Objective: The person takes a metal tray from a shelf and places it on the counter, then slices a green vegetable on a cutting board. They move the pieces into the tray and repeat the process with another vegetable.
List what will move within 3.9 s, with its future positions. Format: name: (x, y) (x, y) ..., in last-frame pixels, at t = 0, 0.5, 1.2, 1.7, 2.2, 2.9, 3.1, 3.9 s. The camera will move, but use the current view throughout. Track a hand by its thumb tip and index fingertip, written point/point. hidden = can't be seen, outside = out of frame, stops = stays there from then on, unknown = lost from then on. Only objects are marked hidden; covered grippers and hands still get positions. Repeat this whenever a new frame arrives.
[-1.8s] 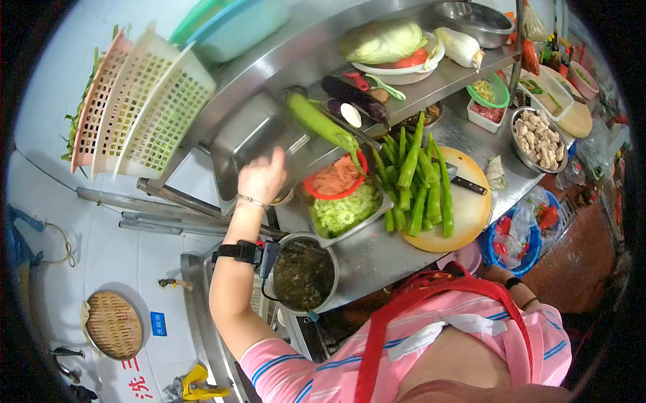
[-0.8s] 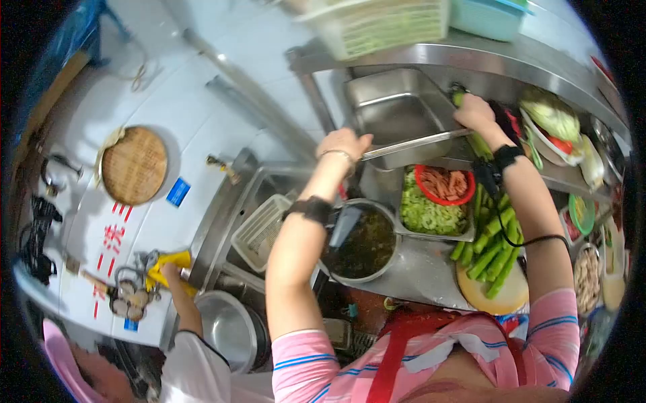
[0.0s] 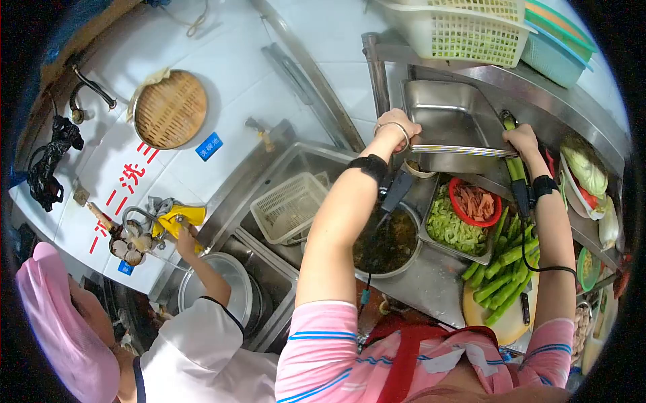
rectangular steel tray: (451, 121) (449, 120) (455, 113) (471, 132) (408, 213) (220, 229) (195, 262) (221, 214)
left hand: (417, 131)/(405, 137) (414, 127)/(403, 129) (410, 104)/(404, 109) (409, 161)/(407, 153) (387, 323)/(404, 297) (231, 275)/(234, 266) (212, 276)/(205, 277) (206, 236)/(199, 237)
right hand: (504, 135)/(512, 140) (501, 136)/(507, 142) (504, 124)/(507, 127) (540, 156)/(541, 148) (506, 244)/(500, 225) (405, 257)/(404, 250) (439, 252)/(438, 246) (442, 284)/(443, 282)

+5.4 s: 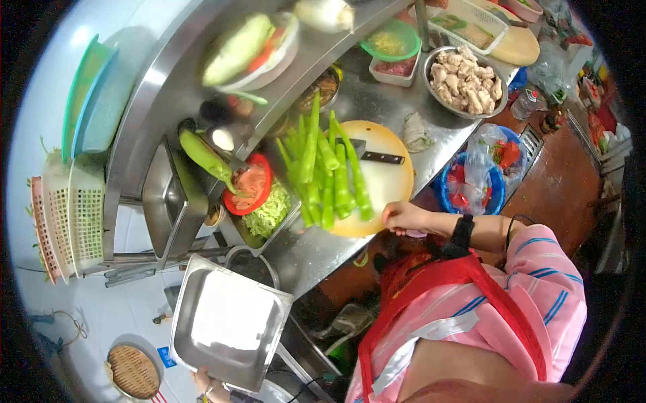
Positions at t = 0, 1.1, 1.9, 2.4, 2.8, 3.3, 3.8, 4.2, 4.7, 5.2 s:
rectangular steel tray: (228, 322) (380, 111) stops
black-handled cleaver: (363, 153) (363, 153) (363, 153) (363, 153) (362, 175) (391, 179) (386, 191) (398, 186) (433, 181) (417, 186)
long peeled green vegetable stalk: (311, 143) (311, 143) (311, 143) (311, 143) (311, 143) (309, 143) (290, 162) (283, 232) (353, 224) (359, 229)
left hand: (205, 368)/(197, 363) (386, 139)/(389, 141) (373, 203)/(357, 185) (359, 204)/(341, 185) (352, 198)/(336, 181) (307, 176)/(293, 167) (289, 185)/(270, 180) (290, 246)/(259, 250) (402, 203)/(392, 184) (388, 196)/(371, 185)
right hand: (384, 227)/(383, 225) (439, 123)/(438, 103) (411, 178)/(405, 170) (383, 180)/(378, 165) (381, 188)/(380, 175) (438, 204)/(439, 189) (428, 203)/(424, 190) (444, 197)/(438, 183) (477, 209)/(472, 195) (458, 216)/(456, 201)

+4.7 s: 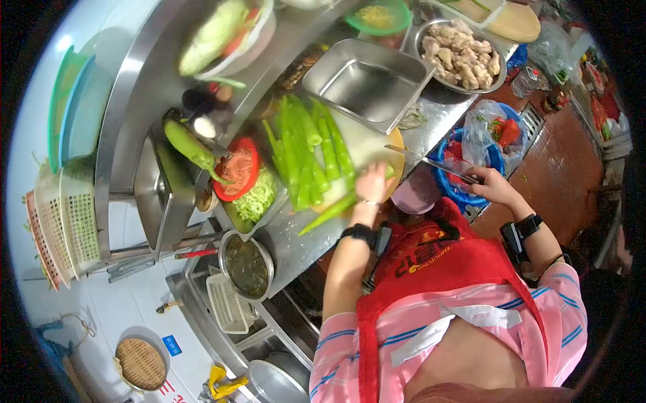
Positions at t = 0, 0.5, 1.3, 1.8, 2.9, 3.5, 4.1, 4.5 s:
black-handled cleaver: (424, 160) (407, 166) (420, 168) (498, 176) (409, 185) (406, 164) (382, 156) (378, 168)
long peeled green vegetable stalk: hidden hidden hidden hidden (305, 163) (269, 159) (292, 155) (292, 155)
round green vegetable end piece: hidden hidden (395, 154) (458, 153) hidden hidden hidden hidden
left hand: (392, 183)/(381, 163) (378, 175)/(360, 164) (372, 180)/(360, 165) (477, 186)/(474, 161) (333, 171)/(320, 178) (305, 203)/(294, 201) (320, 226)/(313, 217) (327, 218)/(320, 207)
right hand: (472, 190)/(466, 175) (450, 198)/(449, 182) (458, 198)/(464, 184) (530, 208)/(533, 190) (462, 192)/(465, 181) (460, 185)/(458, 173) (427, 159)/(427, 154) (422, 162)/(423, 156)

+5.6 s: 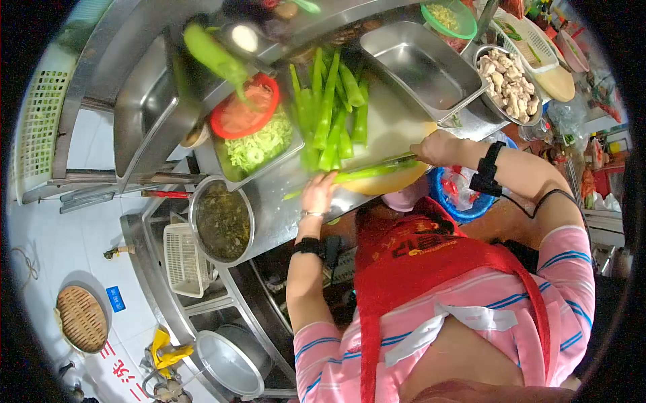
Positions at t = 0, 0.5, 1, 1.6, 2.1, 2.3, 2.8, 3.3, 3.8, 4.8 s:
black-handled cleaver: (382, 164) (380, 164) (439, 156) (429, 143) (430, 148) (423, 151) (397, 173) (411, 157) (401, 184) (404, 186)
long peeled green vegetable stalk: (355, 176) (355, 176) (357, 173) (355, 175) (364, 177) (366, 183) (379, 192) (380, 194) (388, 205) (397, 208)
left hand: (338, 186)/(334, 173) (336, 186)/(331, 173) (338, 187)/(333, 174) (394, 166)/(392, 159) (375, 184)/(362, 168) (381, 185)/(362, 173) (393, 192)/(380, 178) (387, 204)/(377, 189) (403, 208)/(388, 184) (411, 218)/(396, 190)
right hand: (421, 159)/(423, 152) (419, 164)/(422, 155) (480, 158)/(482, 152) (462, 169)/(467, 165) (463, 176)/(459, 165) (459, 184)/(455, 164) (436, 199)/(430, 175) (447, 186)/(442, 166) (442, 205)/(437, 181) (447, 206)/(441, 183)

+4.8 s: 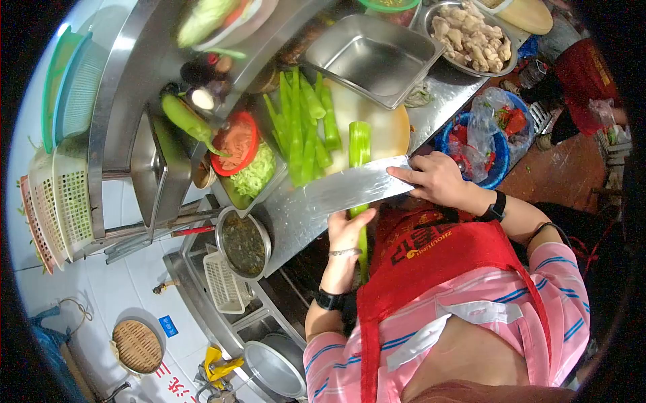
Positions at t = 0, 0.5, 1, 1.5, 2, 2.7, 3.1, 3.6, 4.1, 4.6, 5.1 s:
black-handled cleaver: (358, 184) (373, 167) (418, 139) (483, 152) (540, 176) (432, 138) (394, 144) (382, 135) (384, 143) (379, 142) (384, 145)
long peeled green vegetable stalk: (359, 206) (362, 199) (354, 197) (358, 160) (358, 160) (345, 187) (338, 185) (340, 179) (340, 179) (341, 178) (346, 177)
thin strip of green peel: hidden (365, 159) (410, 137) (474, 146) hidden hidden hidden hidden hidden hidden hidden
left hand: (375, 212)/(358, 189) (371, 215)/(358, 200) (362, 211)/(347, 200) (411, 166)/(408, 145) (481, 172)/(480, 145) (362, 181)/(354, 164) (368, 173)/(353, 161) (372, 169)/(363, 160) stops
right hand: (415, 191)/(391, 172) (425, 173)/(405, 154) (461, 165)/(451, 142) (511, 181)/(509, 162) (557, 210)/(559, 192) (471, 157)/(465, 146) (436, 154)/(429, 148) (427, 142)/(429, 136) (423, 144)/(424, 137) (419, 149)/(425, 141) (426, 153)/(425, 148)

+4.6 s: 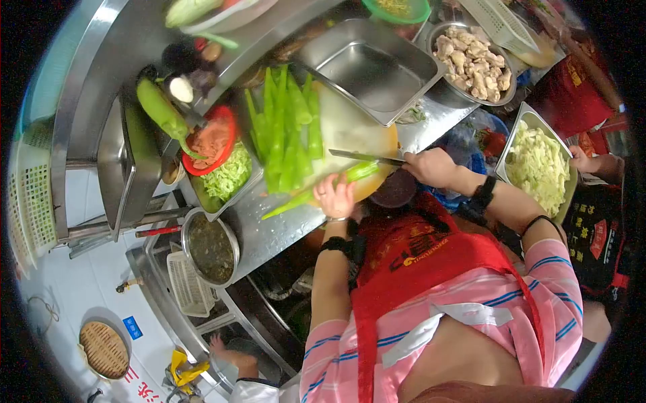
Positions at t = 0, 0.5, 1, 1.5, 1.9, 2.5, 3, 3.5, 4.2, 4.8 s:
black-handled cleaver: (366, 157) (370, 161) (365, 160) (361, 156) (361, 152) (434, 101) (434, 125) (385, 150) (377, 158) (369, 158)
bunch of green vegetable slices: hidden hidden (363, 163) (363, 163) (363, 163) (404, 100) (352, 76) stops
left hand: (353, 182)/(344, 174) (352, 182)/(343, 175) (352, 182)/(342, 173) (350, 179)/(338, 173) (350, 180)/(336, 173) (410, 95)/(417, 86) (328, 137)/(325, 131) (307, 179)/(278, 160) (346, 181)/(336, 173) (346, 179)/(340, 173)
right hand: (408, 169)/(414, 162) (412, 173)/(412, 168) (404, 169)/(407, 160) (402, 165)/(404, 158) (404, 159)/(409, 153) (461, 109)/(457, 97) (481, 150)/(479, 137) (429, 165)/(431, 161) (418, 169)/(421, 164) (411, 164)/(413, 155)

